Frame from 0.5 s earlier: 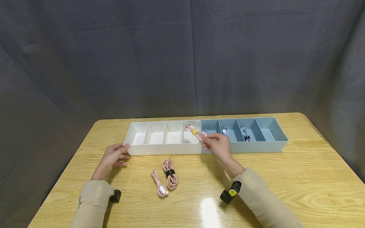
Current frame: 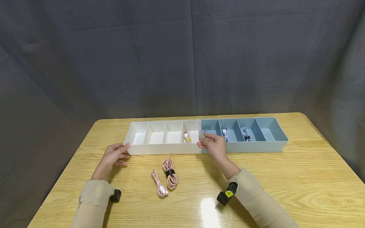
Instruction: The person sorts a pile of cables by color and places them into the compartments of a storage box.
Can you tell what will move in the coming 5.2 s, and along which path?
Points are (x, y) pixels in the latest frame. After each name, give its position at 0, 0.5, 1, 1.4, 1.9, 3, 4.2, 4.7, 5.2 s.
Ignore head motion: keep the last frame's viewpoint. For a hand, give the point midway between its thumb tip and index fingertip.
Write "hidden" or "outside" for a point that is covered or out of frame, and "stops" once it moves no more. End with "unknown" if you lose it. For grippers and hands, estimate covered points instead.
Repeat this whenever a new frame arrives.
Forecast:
pink cable with black tie: (170, 173) (170, 173) (170, 173) (170, 173) (170, 173) (170, 172) (170, 166) (171, 156) (172, 146)
right hand: (202, 135) (199, 140) (194, 145) (189, 148) (181, 155) (167, 162) (168, 156) (169, 147) (170, 138)

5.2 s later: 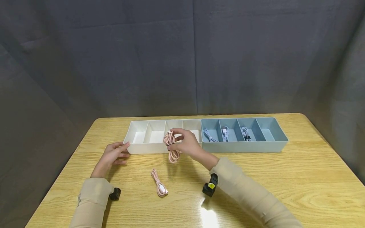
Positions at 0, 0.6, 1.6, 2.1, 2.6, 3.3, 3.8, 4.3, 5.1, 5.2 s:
pink cable with black tie: (172, 146) (173, 135) stops
right hand: (170, 137) (173, 128) (176, 122) (177, 126) (175, 131) (170, 138) (165, 146) (160, 156) (158, 170) (157, 171)

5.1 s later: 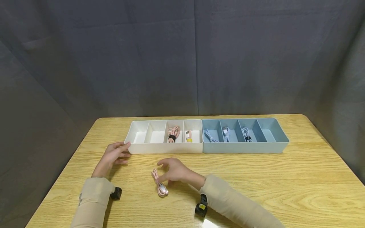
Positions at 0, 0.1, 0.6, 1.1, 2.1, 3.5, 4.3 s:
pink cable with white tie: (160, 184) (160, 184) (160, 183) (160, 182) (159, 178) (157, 141) (156, 132)
right hand: (159, 170) (158, 171) (157, 174) (158, 174) (158, 169) (159, 135) (162, 123)

